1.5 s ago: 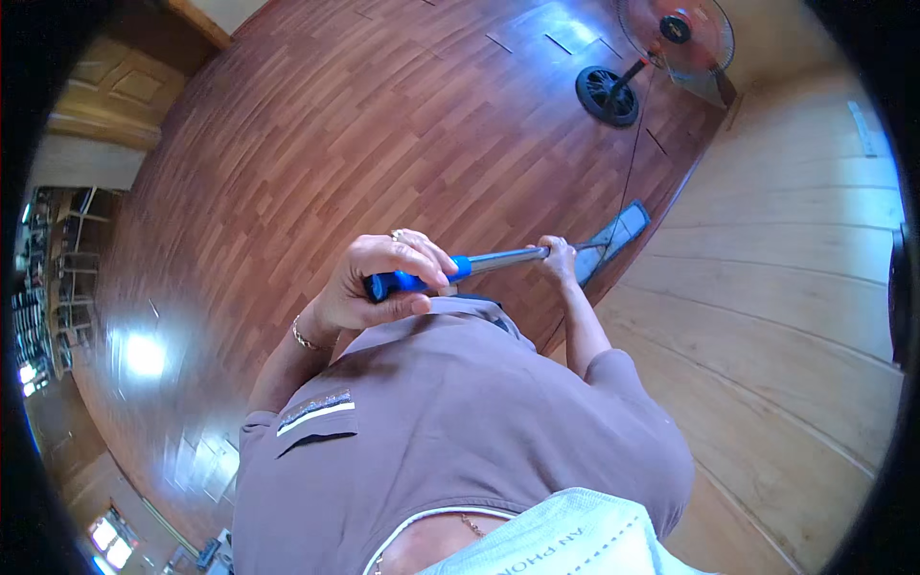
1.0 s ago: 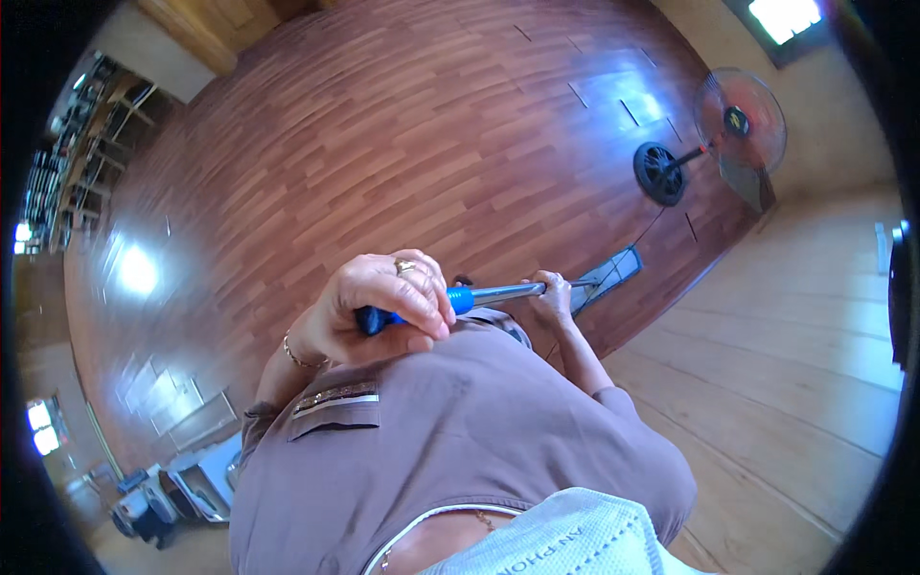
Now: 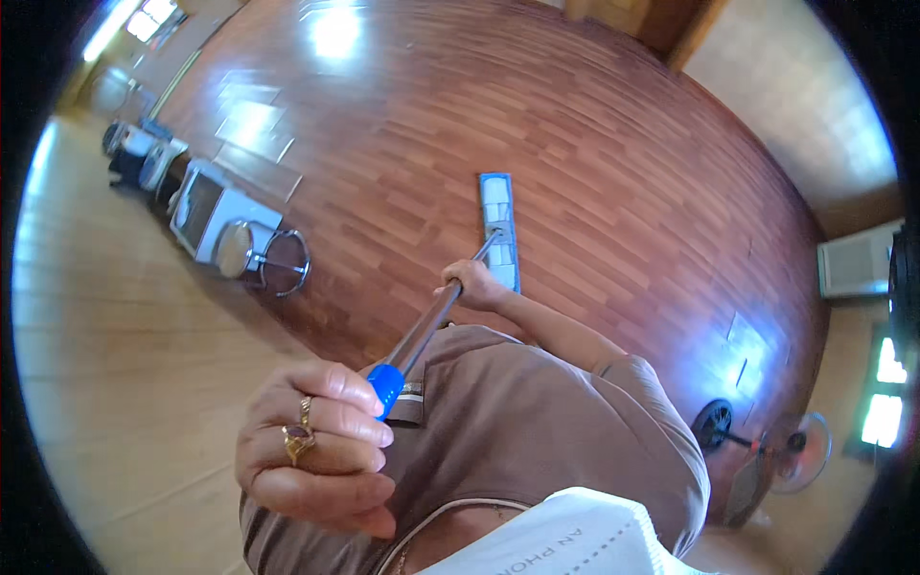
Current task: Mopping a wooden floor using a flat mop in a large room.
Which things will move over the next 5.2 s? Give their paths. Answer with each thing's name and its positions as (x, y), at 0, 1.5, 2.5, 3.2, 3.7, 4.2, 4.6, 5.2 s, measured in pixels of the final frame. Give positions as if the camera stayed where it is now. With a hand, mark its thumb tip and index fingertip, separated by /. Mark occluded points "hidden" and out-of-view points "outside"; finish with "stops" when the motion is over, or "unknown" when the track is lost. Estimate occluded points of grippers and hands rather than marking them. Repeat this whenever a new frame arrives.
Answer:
flat mop with blue pad and metal pole: (453, 292) (412, 263) (644, 344) (681, 382) (685, 329) (625, 245) (670, 290) (618, 262)
left hand: (402, 533)/(384, 490) (403, 399)/(384, 391) (600, 424)/(622, 408) (668, 405)/(673, 397) (680, 375)/(685, 369) (714, 425)/(717, 389) (659, 310)/(653, 290) (608, 282)/(603, 271)
right hand: (435, 295)/(455, 288) (413, 270)/(421, 258) (608, 327)/(619, 332) (655, 367)/(662, 373) (651, 319)/(656, 316) (671, 287)/(672, 271) (774, 425)/(823, 355) (731, 381)/(751, 362)

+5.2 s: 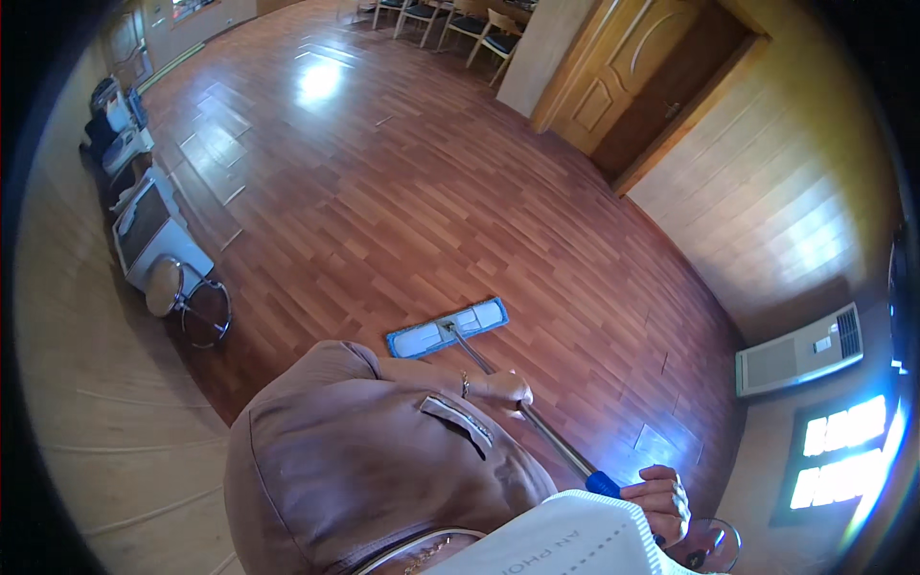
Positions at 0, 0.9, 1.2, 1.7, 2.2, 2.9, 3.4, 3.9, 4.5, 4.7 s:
flat mop with blue pad and metal pole: (528, 413) (342, 327) (314, 312) (377, 323) (536, 403) (576, 361) (500, 267) (422, 233) (355, 255) (351, 259)
left hand: (515, 416)/(512, 407) (354, 332)/(349, 333) (327, 319)/(318, 320) (390, 339)/(380, 334) (520, 420)/(519, 413) (556, 374)/(556, 370) (492, 280)/(488, 277) (415, 247)/(414, 242) (358, 266)/(348, 271) (352, 272)/(344, 280)
right hand: (616, 530)/(635, 516) (441, 400)/(436, 384) (377, 367)/(382, 358) (452, 410)/(466, 399) (598, 543)/(612, 533) (645, 448)/(635, 436) (556, 315)/(552, 316) (478, 270)/(475, 262) (441, 260)/(435, 257) (440, 254)/(435, 253)

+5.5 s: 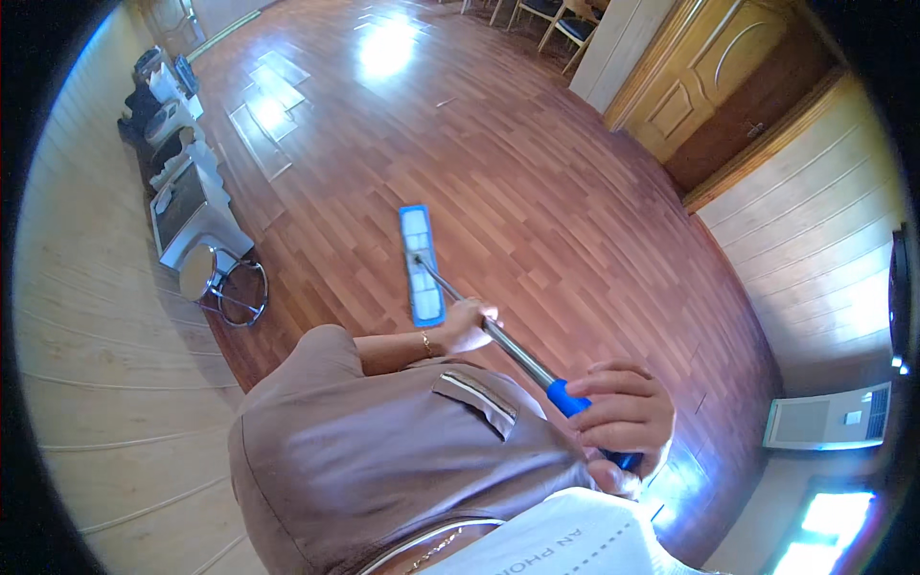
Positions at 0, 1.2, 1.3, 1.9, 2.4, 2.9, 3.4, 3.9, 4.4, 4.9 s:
flat mop with blue pad and metal pole: (492, 329) (401, 253) (415, 250) (551, 317) (614, 420) (655, 432) (662, 383) (620, 306) (517, 279) (538, 308)
left hand: (497, 325)/(484, 327) (299, 193)/(282, 144) (294, 164)/(285, 144) (516, 268)/(515, 255) (592, 410)/(606, 415) (643, 438)/(645, 434) (660, 400)/(663, 394) (629, 329)/(634, 321) (533, 394)/(537, 322) (568, 461)/(554, 361)
right hand: (581, 465)/(585, 434) (398, 274)/(414, 270) (409, 273)/(422, 273) (540, 331)/(545, 332) (596, 416)/(603, 420) (632, 432)/(635, 430) (639, 384)/(640, 380) (583, 308)/(592, 312) (473, 297)/(477, 294) (487, 334)/(487, 330)

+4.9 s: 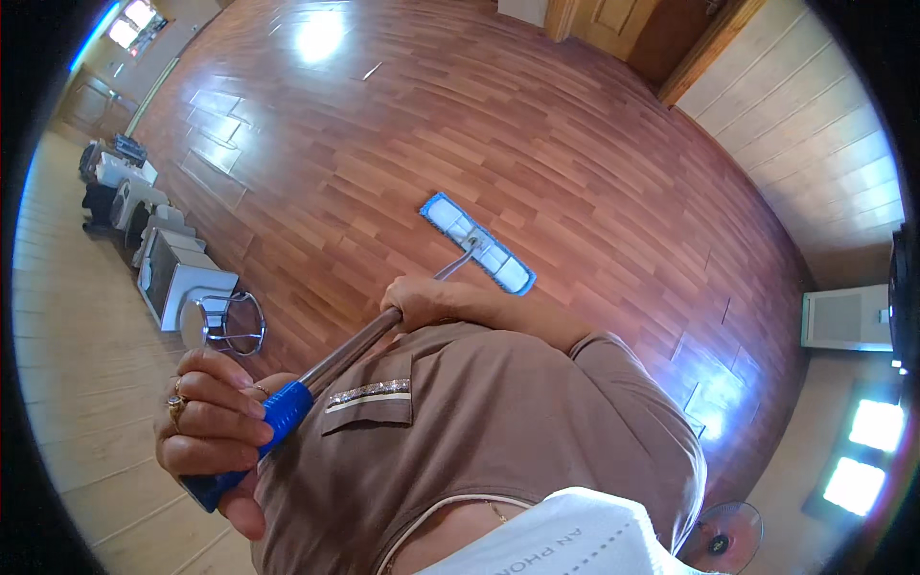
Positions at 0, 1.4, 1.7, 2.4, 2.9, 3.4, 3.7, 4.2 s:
flat mop with blue pad and metal pole: (390, 318) (642, 273) (648, 252) (665, 169) (603, 118) (519, 137) (531, 151) (610, 137)
left hand: (278, 542)/(250, 457) (620, 237)/(634, 231) (631, 205)/(643, 201) (673, 148)/(674, 139) (651, 121)/(653, 108) (614, 164)/(585, 96) (574, 183)/(553, 127) (623, 141)/(621, 129)
right hand: (397, 332)/(398, 326) (619, 278)/(622, 286) (627, 266)/(628, 278) (635, 185)/(641, 189) (560, 145)/(569, 147) (484, 191)/(480, 190) (498, 199)/(496, 200) (577, 167)/(575, 166)

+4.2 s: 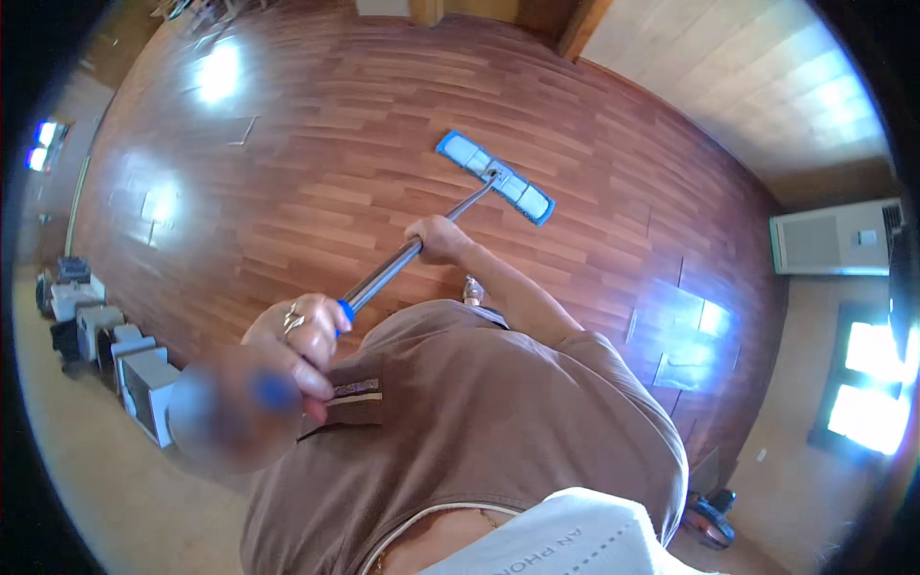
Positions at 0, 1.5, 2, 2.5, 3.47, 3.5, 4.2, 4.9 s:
flat mop with blue pad and metal pole: (411, 250) (513, 271) (358, 241) (228, 343) (287, 279) (289, 275) (251, 165) (270, 130)
left hand: (322, 425)/(322, 398) (440, 354)/(431, 344) (338, 459)/(317, 443) (283, 491)/(262, 478) (353, 261)/(341, 260) (351, 255)/(340, 256) (300, 160)/(292, 165) (286, 137)/(288, 137)
right hand: (418, 250)/(416, 249) (507, 258)/(510, 256) (398, 268)/(399, 262) (314, 316)/(298, 299) (269, 402)/(268, 351) (279, 395)/(275, 345) (271, 189)/(266, 181) (267, 151)/(271, 131)

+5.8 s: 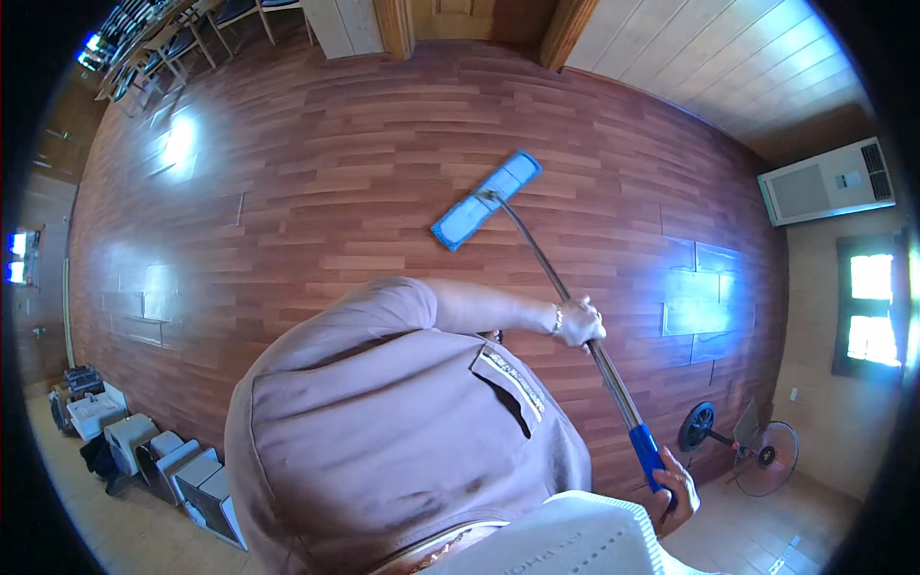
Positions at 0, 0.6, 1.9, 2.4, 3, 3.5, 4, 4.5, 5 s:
flat mop with blue pad and metal pole: (594, 348) (612, 330) (374, 189) (352, 177) (335, 111) (337, 68) (359, 37) (330, 12) (319, 70)
left hand: (585, 348)/(586, 339) (601, 331)/(606, 325) (386, 192)/(386, 192) (371, 185)/(361, 188) (353, 124)/(347, 130) (362, 85)/(352, 88) (382, 65)/(370, 55) (341, 15)/(318, 12) (307, 55)/(304, 51)
right hand: (657, 491)/(658, 474) (657, 447)/(647, 444) (414, 242)/(413, 228) (416, 181)/(420, 182) (372, 96)/(381, 98) (342, 60)/(349, 59) (354, 33)/(369, 21) (314, 68)/(312, 65) (325, 106)/(330, 100)

